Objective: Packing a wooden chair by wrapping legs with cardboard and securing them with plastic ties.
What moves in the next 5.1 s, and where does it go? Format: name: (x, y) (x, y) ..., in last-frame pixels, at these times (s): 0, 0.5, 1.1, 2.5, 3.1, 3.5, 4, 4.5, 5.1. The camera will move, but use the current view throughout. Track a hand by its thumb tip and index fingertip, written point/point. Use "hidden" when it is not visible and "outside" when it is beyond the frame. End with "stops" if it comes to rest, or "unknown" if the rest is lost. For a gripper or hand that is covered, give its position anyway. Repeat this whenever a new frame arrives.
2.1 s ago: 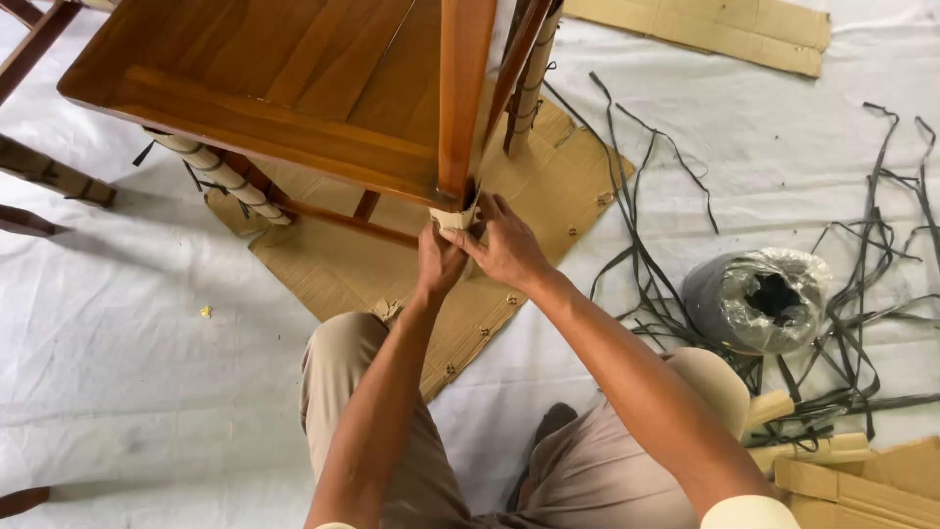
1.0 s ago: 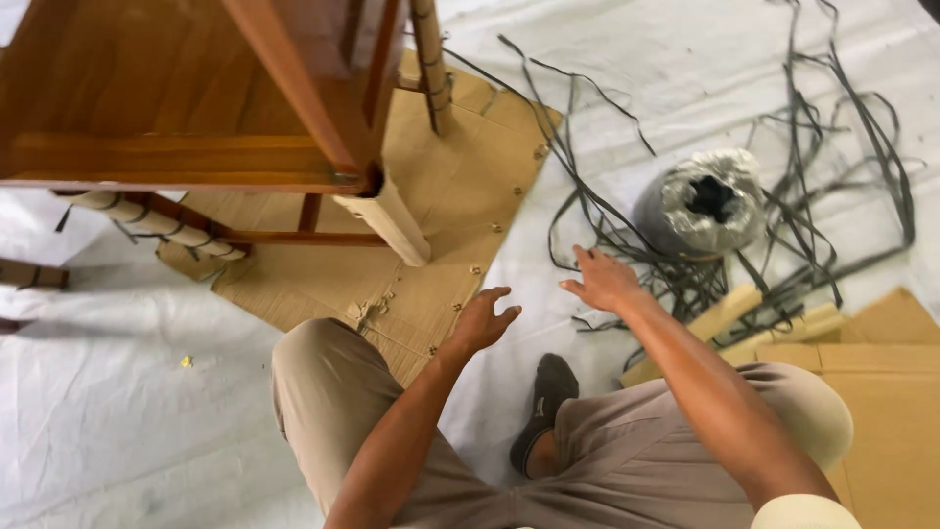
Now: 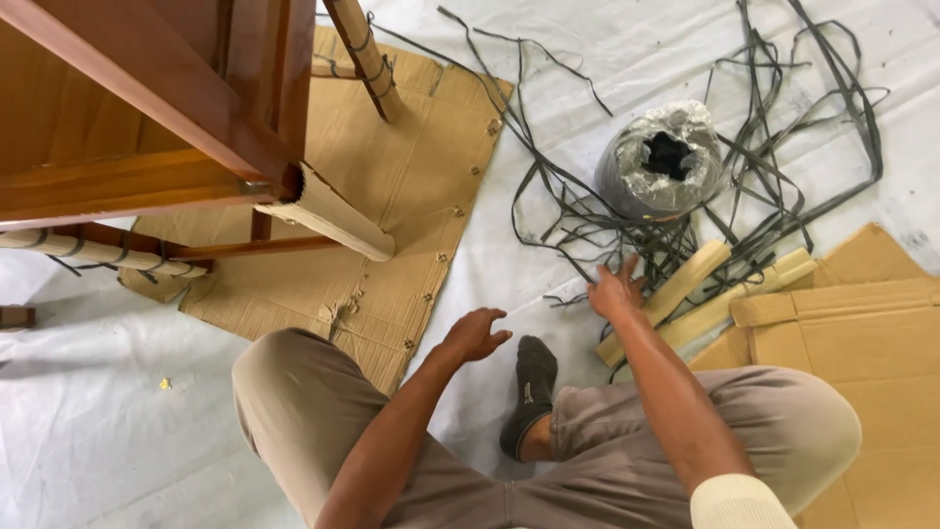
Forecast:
black plastic tie: (590, 279) (563, 237) (490, 271) (493, 261) (454, 285) (417, 291) (424, 292) (426, 281) (464, 267)
left hand: (508, 334)/(502, 315) (510, 321)/(504, 303) (507, 304)/(502, 288) (468, 295)/(441, 281) (460, 274)/(461, 282) (459, 278)/(456, 281) (452, 309)/(436, 284) (445, 299)/(439, 286) (484, 292)/(481, 270)
right hand: (588, 286)/(599, 265) (568, 243)/(566, 231) (573, 242)/(569, 233) (532, 287)/(525, 275) (469, 289)/(466, 294) (507, 295)/(507, 280) (495, 321)/(487, 306) (495, 318)/(490, 302) (473, 255)/(475, 260)

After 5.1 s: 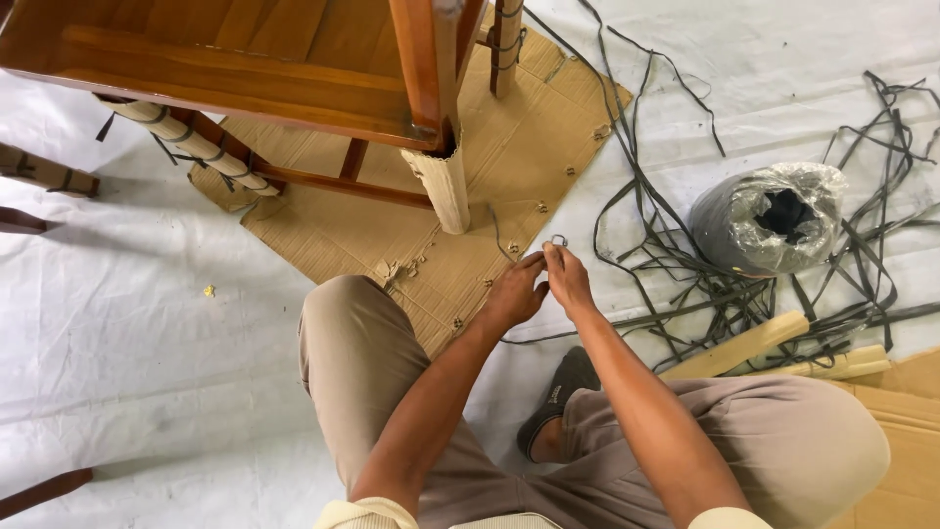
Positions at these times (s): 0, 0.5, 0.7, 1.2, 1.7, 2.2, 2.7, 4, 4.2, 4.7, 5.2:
black plastic tie: (532, 254) (558, 196) (554, 127) (506, 133) (492, 110) (472, 140) (470, 161) hidden hidden hidden hidden
cardboard leg sleeve: (444, 187) (444, 187) (441, 179) (445, 155) (438, 150) (436, 149) (439, 158) (449, 170) (455, 187) stops
left hand: (545, 285)/(548, 263) (472, 221)/(452, 218) (472, 196)/(406, 144) (483, 155)/(463, 160) (465, 146)/(451, 146) (460, 154)/(443, 141) (461, 166)/(442, 147) (441, 209)/(431, 183) (451, 225)/(453, 208) (468, 227)/(467, 215) (462, 224)/(467, 214)
right hand: (546, 246)/(543, 251) (563, 156)/(567, 152) (553, 117)/(559, 109) (502, 132)/(490, 129) (490, 108)/(481, 107) (457, 149)/(446, 135) (432, 174)/(439, 135) (437, 174)/(434, 133) (446, 185)/(445, 149) (460, 192)/(454, 145) (454, 192)/(455, 145)

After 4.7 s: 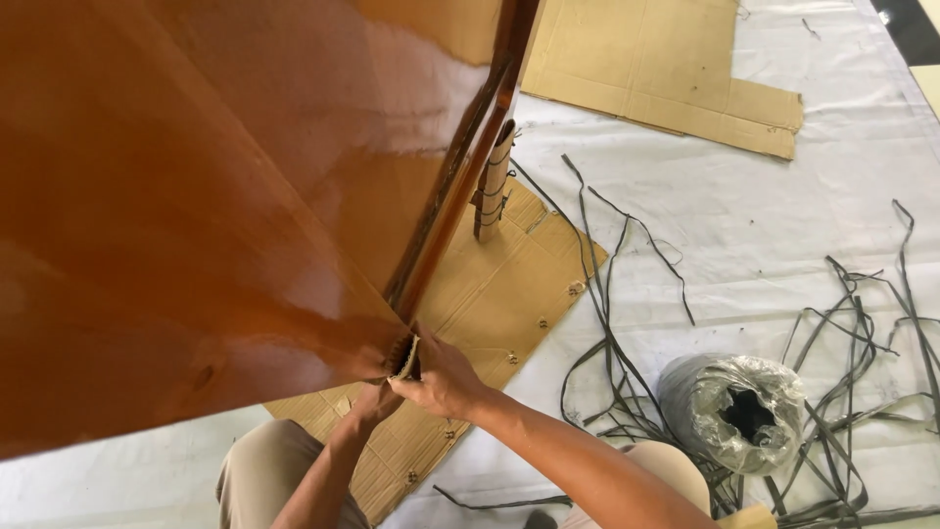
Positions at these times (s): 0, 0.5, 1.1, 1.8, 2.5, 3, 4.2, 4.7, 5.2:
black plastic tie: hidden hidden hidden (375, 341) (364, 355) (377, 373) (387, 355) (416, 385) (420, 367)
cardboard leg sleeve: (407, 361) (404, 354) (411, 337) (399, 361) (400, 365) (390, 365) (376, 382) stops
left hand: (418, 373)/(419, 359) (413, 369)/(420, 358) (412, 346)/(421, 330) (363, 331)/(373, 317) (360, 362)/(363, 353) (377, 386)/(371, 380) (387, 379)/(382, 371) (384, 388)/(402, 376) (394, 381)/(404, 363)
right hand: (394, 379)/(396, 325) (391, 374)/(400, 319) (394, 357)/(404, 297) (390, 365)/(399, 308) (391, 367)/(396, 318) (383, 369)/(390, 316) (416, 331)/(410, 332) (416, 379)/(403, 368) (421, 366)/(408, 358)

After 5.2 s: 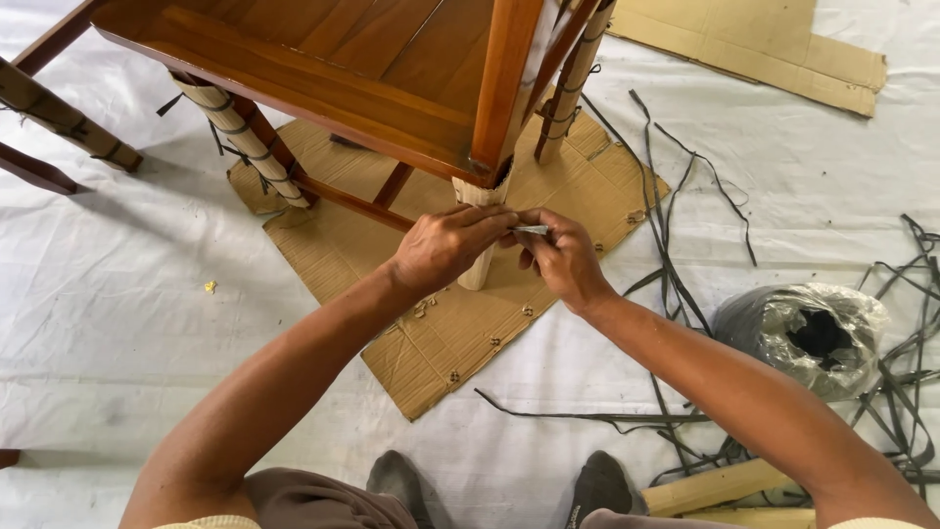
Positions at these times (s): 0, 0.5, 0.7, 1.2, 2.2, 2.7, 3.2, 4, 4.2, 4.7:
black plastic tie: (523, 228) (526, 242) (519, 236) (507, 232) (498, 226) (503, 226) (504, 211) (498, 225) (496, 226) (483, 236)
left hand: (499, 234)/(513, 215) (499, 245)/(512, 230) (496, 245)/(511, 226) (504, 236)/(503, 224) (487, 235)/(486, 224) (485, 233)/(500, 211) (488, 239)/(486, 230) (480, 236)/(476, 227) (488, 260)/(483, 237) (480, 266)/(473, 260)
right hand: (522, 231)/(507, 225) (515, 249)/(511, 260) (512, 265)/(506, 254) (515, 276)/(500, 263) (508, 241)/(511, 229) (500, 256)/(506, 246) (507, 235)/(515, 223) (497, 247)/(494, 244) stops

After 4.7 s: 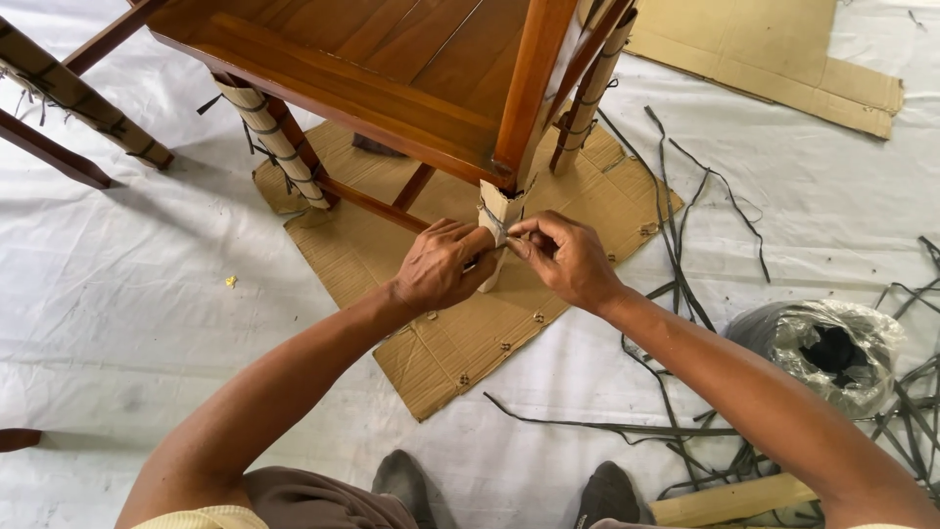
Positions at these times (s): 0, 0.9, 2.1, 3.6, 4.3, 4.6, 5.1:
black plastic tie: (499, 229) (497, 214) (503, 215) (506, 216) (511, 215) (523, 227) (510, 218)
left hand: (494, 259)/(488, 252) (496, 229)/(492, 224) (486, 231)/(484, 226) (473, 234)/(488, 214) (507, 238)/(501, 240) (509, 232)/(505, 223) (492, 228)/(516, 210)
right hand: (513, 245)/(513, 236) (513, 215)/(528, 189) (536, 209)/(538, 208) (543, 211)/(534, 212) (517, 237)/(506, 226) (512, 233)/(510, 223) (514, 238)/(510, 233)

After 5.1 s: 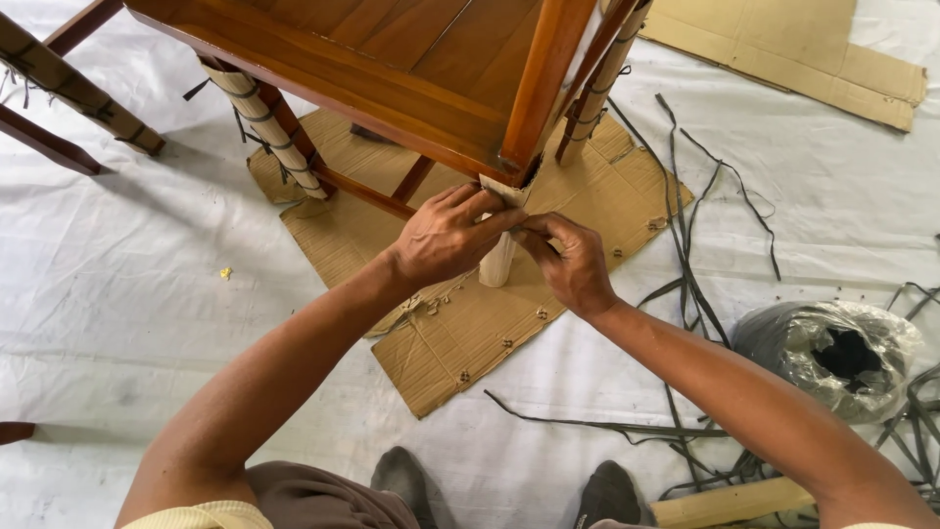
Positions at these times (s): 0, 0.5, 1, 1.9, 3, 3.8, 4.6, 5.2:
black plastic tie: (515, 217) (540, 217) (528, 199) (514, 210) (514, 218) (500, 214) stops
left hand: (497, 227)/(522, 209) (498, 227)/(522, 210) (508, 224)/(521, 212) (512, 223)/(514, 205) (504, 209)/(494, 205) (532, 268)/(531, 254) (630, 361)/(623, 357) (626, 370)/(619, 366)
right hand: (519, 238)/(516, 232) (531, 230)/(520, 230) (529, 218)/(527, 218) (518, 228)/(510, 222) (519, 237)/(518, 237) (513, 273)/(516, 267) (726, 331)/(722, 325) (717, 364)/(712, 369)

